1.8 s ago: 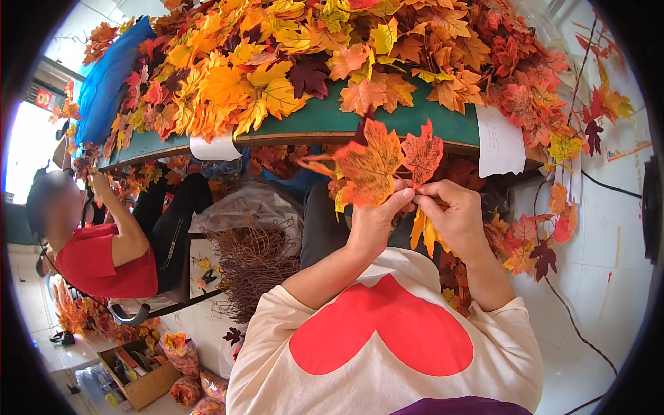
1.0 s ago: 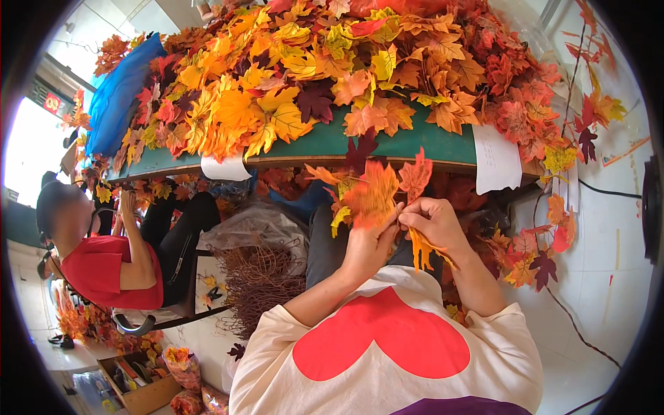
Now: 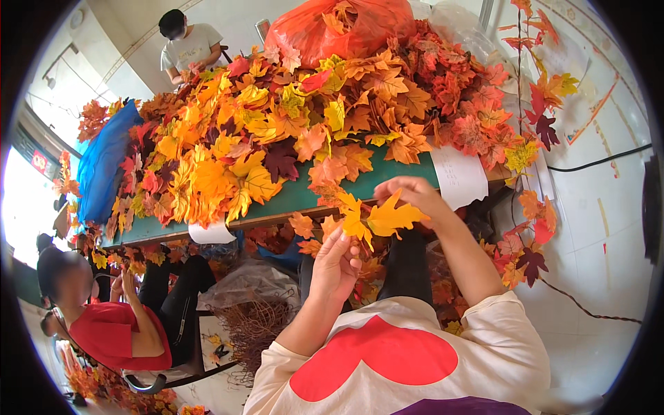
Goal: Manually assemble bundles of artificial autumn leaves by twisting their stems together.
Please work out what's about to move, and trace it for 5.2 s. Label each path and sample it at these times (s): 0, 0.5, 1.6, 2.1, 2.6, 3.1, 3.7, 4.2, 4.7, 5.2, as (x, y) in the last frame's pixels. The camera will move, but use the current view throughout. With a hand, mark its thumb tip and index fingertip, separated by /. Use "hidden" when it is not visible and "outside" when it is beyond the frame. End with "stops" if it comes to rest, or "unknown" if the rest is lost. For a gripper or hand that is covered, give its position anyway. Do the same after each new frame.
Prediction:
autumn leaf garland on brown stem: (358, 220) (352, 215) (351, 226) (355, 217) (374, 218) (364, 220) (370, 219) stops
orange maple leaf sprig: hidden (378, 82) (373, 43) (450, 94) (405, 264) (398, 256) (398, 257) stops
left hand: (345, 236)/(343, 227) (345, 229)/(350, 218) (340, 233)/(344, 222) (349, 220)/(352, 211) (374, 227)/(383, 212) (376, 235)/(372, 227) (364, 227)/(365, 224) (366, 231)/(367, 228) (369, 234)/(368, 231) (371, 236)/(370, 233)
right hand: (393, 185)/(381, 191) (377, 78)/(378, 75) (382, 29)/(381, 29) (448, 85)/(459, 87) (402, 251)/(412, 243) (395, 241)/(394, 232) (391, 236)/(388, 231) (392, 238)/(390, 234) stops

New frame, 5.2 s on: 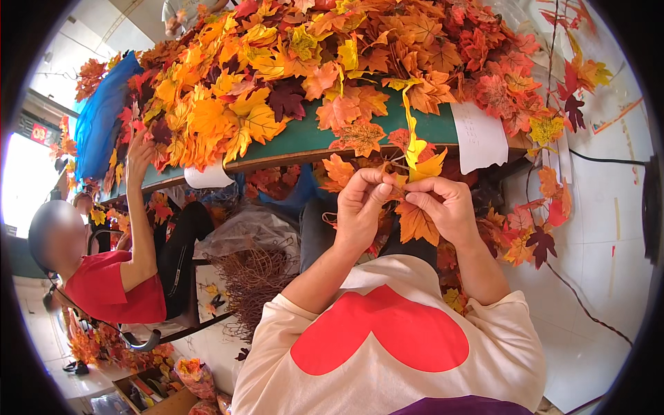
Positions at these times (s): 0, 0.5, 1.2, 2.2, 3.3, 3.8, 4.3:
autumn leaf garland on brown stem: (390, 169) (396, 169) (403, 174) (403, 169) (391, 168) (374, 167) (384, 173)
orange maple leaf sprig: (415, 218) (418, 230) (413, 232) (420, 212) hidden hidden hidden
left hand: (386, 184)/(386, 181) (394, 192)/(395, 191) (393, 196)/(391, 191) (394, 174)/(403, 173) (387, 230)/(408, 228) (365, 205)/(379, 196) (354, 206)/(371, 199)
right hand: (412, 194)/(409, 188) (410, 203)/(405, 185) (409, 204)/(408, 190) (411, 179)/(410, 172) (415, 160)/(410, 156) (369, 174)/(357, 170) (389, 156)/(378, 147)

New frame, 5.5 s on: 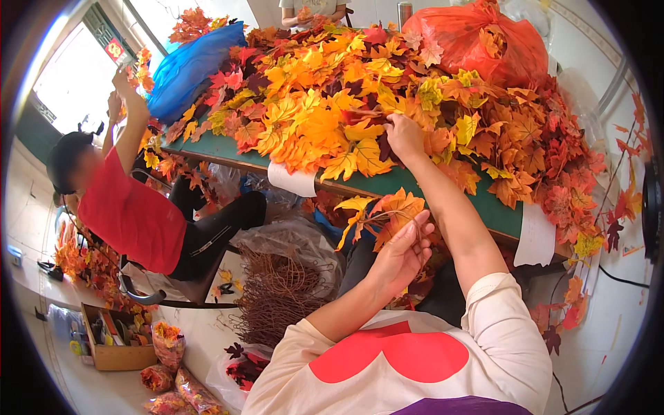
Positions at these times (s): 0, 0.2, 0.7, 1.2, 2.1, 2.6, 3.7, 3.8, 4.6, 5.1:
autumn leaf garland on brown stem: (388, 216) (382, 213) (389, 214) (393, 214) (419, 232) (412, 239) (419, 245) (418, 249) (416, 235) (419, 220)
red and burgundy leaf sprig: (368, 110) (368, 116) (386, 97) (484, 86) (458, 270) (455, 279) (450, 288) (449, 289) (450, 288) (442, 278)
left hand: (411, 224)/(424, 214) (408, 223)/(421, 212) (420, 223)/(428, 214) (422, 221)/(433, 215) (453, 249)/(458, 252) (455, 257)/(459, 254) (442, 275)/(452, 255) (442, 275)/(451, 254) (446, 268)/(452, 249) (437, 269)/(439, 254)
right hand: (388, 124)/(390, 120) (388, 120)/(390, 121) (413, 90)/(416, 94) (507, 86)/(503, 84) (460, 266)/(467, 264) (462, 267)/(468, 266) (458, 274)/(461, 270) (458, 273)/(462, 269) (458, 264)/(465, 254) (450, 243)/(447, 240)

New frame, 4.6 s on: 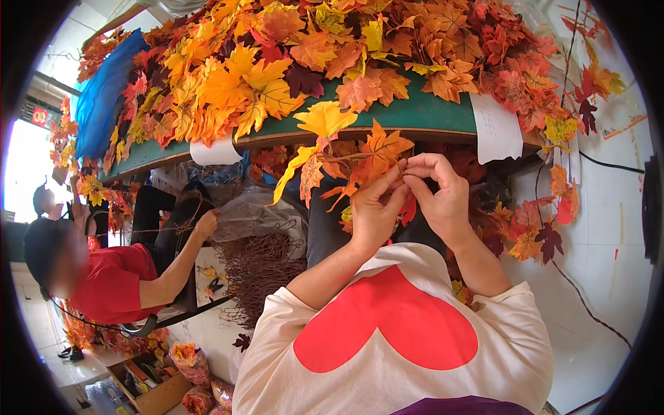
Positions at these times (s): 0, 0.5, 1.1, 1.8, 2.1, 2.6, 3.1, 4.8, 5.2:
autumn leaf garland on brown stem: (351, 159) (350, 141) (360, 136) (359, 139) (368, 125) (387, 118) (384, 118) (368, 124) (369, 135)
red and burgundy leaf sprig: (408, 206) (396, 197) (324, 224) (313, 190) (323, 159) (336, 155) (333, 155) (341, 161) (337, 172)
speckled coral leaf sprig: hidden hidden hidden hidden hidden (522, 71) (535, 45) (425, 151) (425, 160)
left hand: (400, 186)/(400, 162) (391, 190)/(388, 173) (354, 211)/(360, 207) (349, 193)/(356, 185) (361, 167)/(369, 157) (369, 166)/(375, 156) (365, 165)/(372, 154) (393, 156)/(393, 150) (403, 161)/(398, 161)
right hand: (410, 177)/(414, 163) (391, 156)/(388, 153) (330, 203)/(330, 194) (382, 169)/(372, 162) (462, 90)/(453, 90) (515, 48)/(518, 50) (526, 48)/(533, 49) (434, 152)/(437, 152) (424, 172)/(431, 166)

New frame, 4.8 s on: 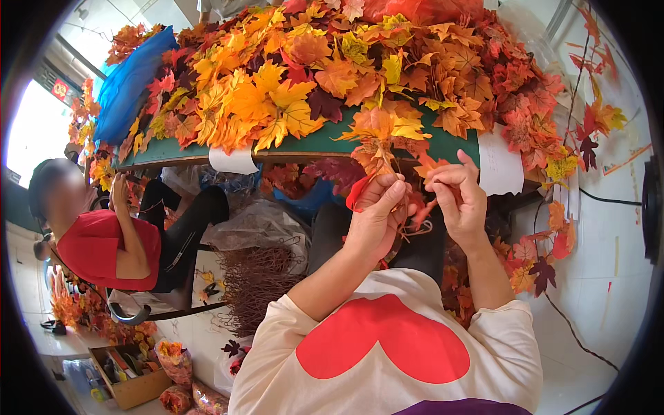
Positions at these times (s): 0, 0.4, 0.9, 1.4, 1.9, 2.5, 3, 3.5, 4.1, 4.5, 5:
autumn leaf garland on brown stem: (379, 154) (379, 163) (381, 167) (391, 179) (397, 179) (394, 175) (381, 163) (318, 193) (327, 163) (324, 161) (327, 158)
red and burgundy leaf sprig: (351, 185) (346, 194) (352, 204) (390, 205) (396, 190) (365, 150) (338, 154) hidden hidden hidden hidden
speckled coral leaf sprig: (427, 182) (427, 190) (428, 193) (428, 214) (426, 234) (416, 178) (408, 143) (288, 176) (317, 149) hidden hidden
peach maple leaf sprig: hidden hidden hidden hidden hidden hidden hidden hidden (319, 62) (321, 61) (343, 35)
left hand: (398, 184)/(399, 179) (407, 190)/(402, 189) (413, 193)/(408, 192) (415, 209)/(415, 190) (414, 208)/(418, 184) (395, 194)/(402, 183) (373, 204)/(382, 189) (318, 231)/(328, 218) (331, 181)/(340, 177) (326, 172)/(336, 168) (328, 175)/(340, 169)
right hand: (435, 183)/(438, 184) (425, 201)/(431, 196) (427, 199)/(433, 196) (429, 206)/(435, 195) (427, 199)/(432, 182) (464, 124)/(412, 141) (465, 94)/(389, 106) (341, 214)/(327, 154) (343, 153)/(336, 141) (341, 62)/(345, 56) (352, 30)/(356, 38)

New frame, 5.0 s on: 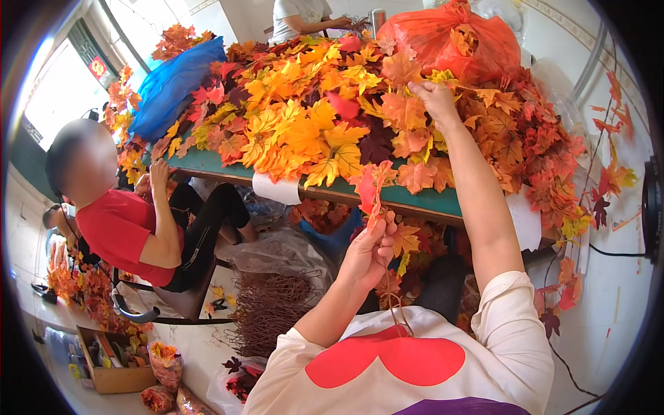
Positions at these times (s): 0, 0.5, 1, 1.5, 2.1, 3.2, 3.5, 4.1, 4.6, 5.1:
autumn leaf garland on brown stem: (379, 205) (386, 207) (377, 214) (365, 217) (367, 219) (394, 232) (396, 233) (408, 231) (409, 235) (416, 232)
peach maple leaf sprig: (403, 89) (431, 104) (395, 178) (393, 179) (382, 164) (388, 188) (391, 187) (395, 185) (410, 187) (405, 185)
left hand: (378, 221)/(389, 217) (385, 222)/(394, 220) (378, 228)/(387, 225) (366, 236)/(376, 232) (367, 236)/(377, 233) (396, 239)/(406, 230) (399, 241)/(407, 231) (404, 252)/(411, 250) (404, 255)/(408, 259) (406, 256)/(415, 242)
right hand: (410, 84)/(411, 92) (439, 89)/(446, 95) (410, 175)/(400, 168) (386, 164)/(383, 160) (392, 144)/(394, 142) (415, 248)/(423, 245) (416, 248)/(424, 246) (420, 249)/(423, 240) (416, 254)/(422, 247) (427, 232)/(431, 229)

